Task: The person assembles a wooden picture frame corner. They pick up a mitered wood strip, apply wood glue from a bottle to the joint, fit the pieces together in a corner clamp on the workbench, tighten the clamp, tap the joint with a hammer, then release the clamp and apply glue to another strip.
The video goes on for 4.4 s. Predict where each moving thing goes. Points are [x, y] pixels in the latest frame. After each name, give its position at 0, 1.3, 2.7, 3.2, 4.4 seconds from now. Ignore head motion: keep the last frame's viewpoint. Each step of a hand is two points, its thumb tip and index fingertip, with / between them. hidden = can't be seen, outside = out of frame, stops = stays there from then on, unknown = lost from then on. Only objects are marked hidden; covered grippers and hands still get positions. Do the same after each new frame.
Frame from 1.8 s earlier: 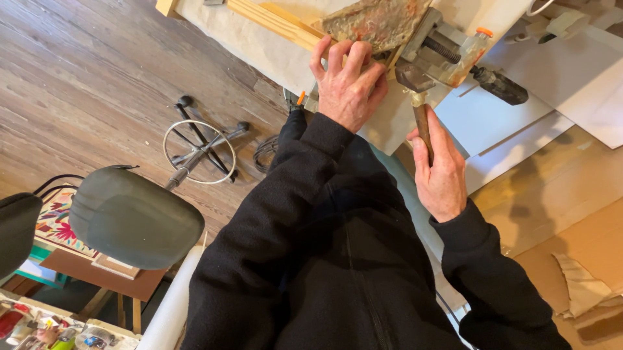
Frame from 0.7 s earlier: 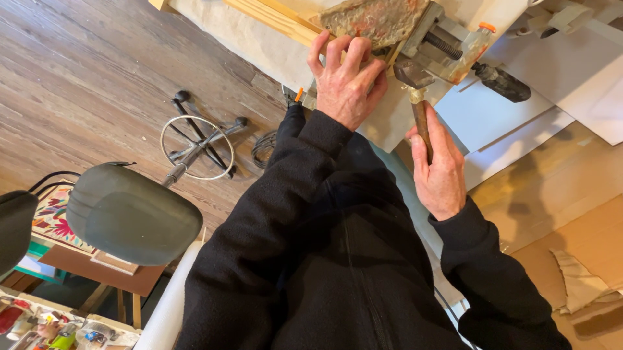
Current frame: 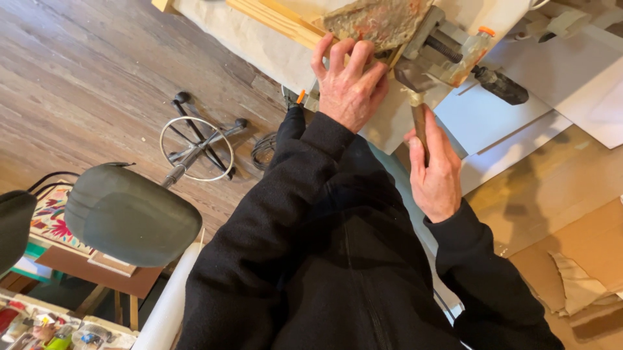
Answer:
wooden-handled hammer: [418, 109] [458, 158] [450, 141] [427, 146] [436, 138]
left hand: [385, 77]/[381, 68] [379, 97]/[406, 33] [382, 92]/[406, 31] [383, 93]/[403, 35] [378, 92]/[402, 31]
right hand: [414, 137]/[425, 104] [445, 212]/[449, 192] [438, 192]/[440, 177] [436, 186]/[436, 176] [435, 180]/[437, 170]

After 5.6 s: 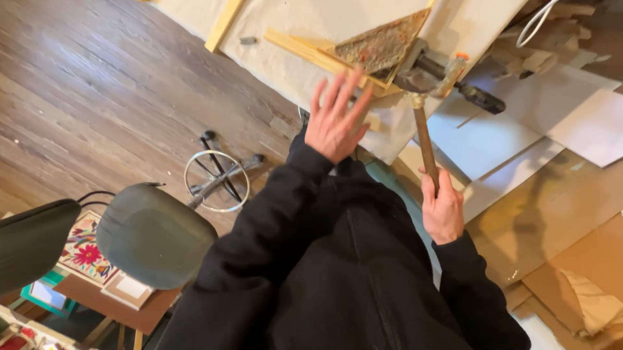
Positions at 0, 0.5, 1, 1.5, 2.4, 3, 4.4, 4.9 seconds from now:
wooden-handled hammer: [422, 131] [410, 122] [432, 133] [371, 89] outside outside stops
metal corner clamp with black screw handles: [423, 70] [423, 70] [423, 70] [423, 70] [408, 90] [413, 87] [417, 75] [419, 77]
left hand: [369, 124]/[370, 85] [369, 89]/[383, 39] [363, 95]/[375, 69] [358, 145]/[355, 119] [216, 35]/[196, 18] [337, 157]/[327, 168] [321, 156]/[325, 161] [313, 159]/[329, 168]
right hand: [427, 174]/[426, 165] [409, 164]/[415, 164] [423, 174]/[421, 175] [372, 149]/[369, 132] [458, 111]/[473, 98] [458, 108]/[471, 106] [498, 101]/[506, 98] [491, 115]/[505, 104]

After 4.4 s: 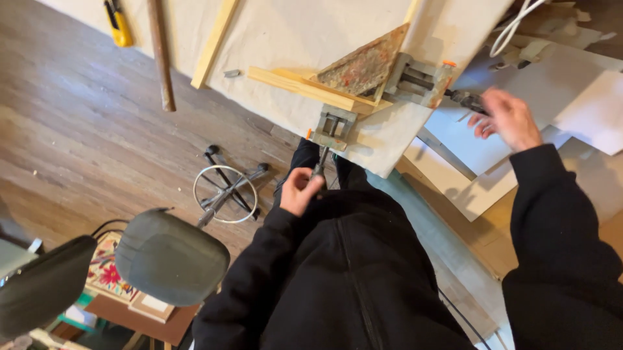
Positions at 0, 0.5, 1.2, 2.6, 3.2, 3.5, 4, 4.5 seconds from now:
L-shaped wooden frame piece: [376, 103] [376, 103] [373, 108] [279, 59] [234, 63] [216, 54] [223, 58] [233, 61]
metal corner clamp with black screw handles: [397, 86] [399, 88] [336, 103] stops
left hand: [313, 174]/[318, 176] [306, 177]/[322, 183] [355, 113]/[345, 61] [240, 103]/[214, 71] [214, 117]/[176, 79] [202, 116]/[158, 71] [202, 120]/[167, 73] [209, 124]/[173, 75]
right hand: [481, 103]/[489, 99] [476, 117]/[489, 105] [489, 131]/[512, 118] [345, 53]/[346, 59] [238, 90]/[247, 58] [242, 84]/[215, 43] [254, 96]/[228, 51] [251, 99]/[225, 58]

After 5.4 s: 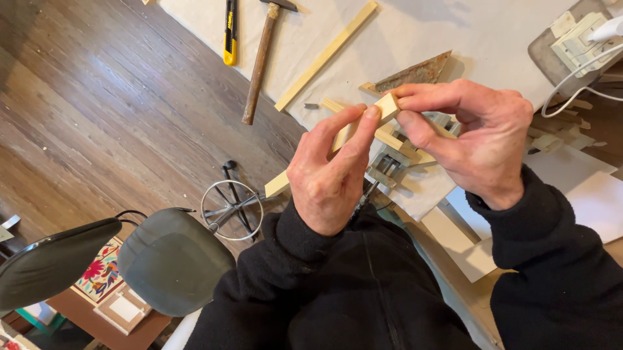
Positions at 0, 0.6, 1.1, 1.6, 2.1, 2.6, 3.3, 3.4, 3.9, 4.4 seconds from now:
yellow and black utility knife: [231, 29] [231, 29] [231, 29] [231, 29] [231, 29] [218, 32] [395, 210] [419, 221] [413, 195] [414, 193]
L-shaped wooden frame piece: [388, 104] [383, 106] [383, 106] [312, 106] [293, 56] [295, 47] stops
left hand: [365, 140]/[376, 107] [363, 143]/[373, 113] [361, 138]/[368, 110] [253, 120]/[239, 102] [255, 105]/[243, 97] [225, 52]/[206, 40] [386, 231]/[387, 217] [392, 227]/[397, 208] [376, 166]/[391, 147] [374, 166]/[388, 149]
right hand: [405, 110]/[408, 101] [398, 119]/[404, 107] [428, 98]/[405, 101] [410, 122]/[395, 120] [397, 174]/[403, 174] [395, 187]/[397, 189] [393, 201]/[402, 182] [403, 204]/[418, 198] [406, 180]/[420, 168] [402, 178]/[413, 166]

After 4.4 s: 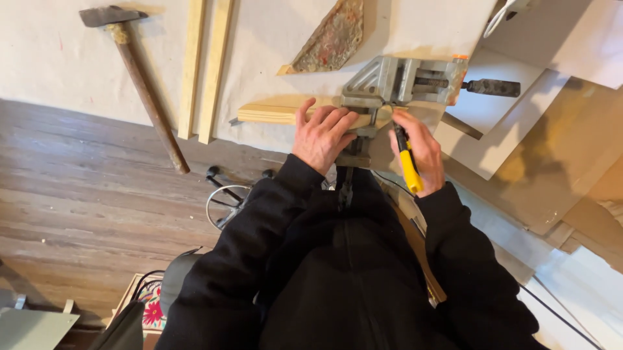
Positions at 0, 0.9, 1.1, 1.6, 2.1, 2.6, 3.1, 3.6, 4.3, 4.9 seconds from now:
yellow and black utility knife: [407, 156] [412, 154] [418, 155] [416, 157] [412, 162] [399, 162] [399, 172] [448, 157] [278, 186] [89, 71]
left hand: [352, 138]/[356, 113] [354, 137]/[357, 113] [354, 137]/[357, 112] [354, 136]/[357, 114] [355, 137]/[358, 114] [354, 139]/[357, 114] [355, 136]/[357, 113] [369, 153]/[366, 121] [255, 175]/[270, 155] [106, 81]/[65, 68]
right hand: [387, 138]/[391, 121] [394, 136]/[401, 126] [395, 140]/[401, 128] [398, 141]/[404, 130] [399, 138]/[405, 127] [390, 141]/[390, 129] [389, 146]/[393, 136] [423, 150]/[418, 142] [294, 182]/[259, 166] [294, 189]/[279, 174]

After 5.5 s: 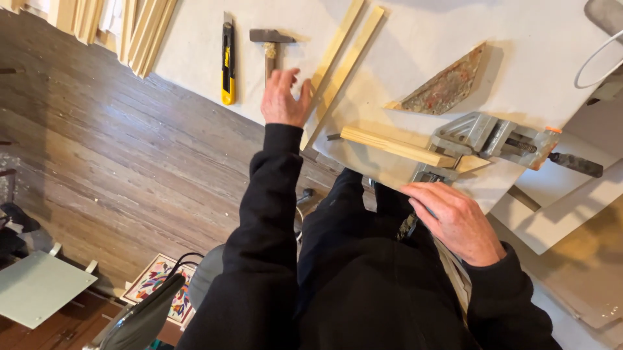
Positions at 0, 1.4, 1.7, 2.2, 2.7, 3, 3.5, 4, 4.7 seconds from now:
L-shaped wooden frame piece: [333, 53] [243, 239] [246, 256] [266, 261] [273, 269] stops
white glue bottle with brown nozzle: hidden hidden outside [489, 58] [514, 76] [513, 86] [516, 74] [517, 72] [514, 64]
left hand: [307, 83]/[296, 71] [271, 204]/[267, 193] [294, 210]/[278, 212] [326, 216]/[307, 215] [343, 225]/[320, 224] [345, 226]/[322, 224] [347, 228]/[324, 226] stops
right hand: [413, 205]/[406, 188] outside outside [475, 86]/outside [537, 84]/outside [537, 79]/[551, 6] [537, 70]/outside [543, 72]/outside [539, 73]/outside

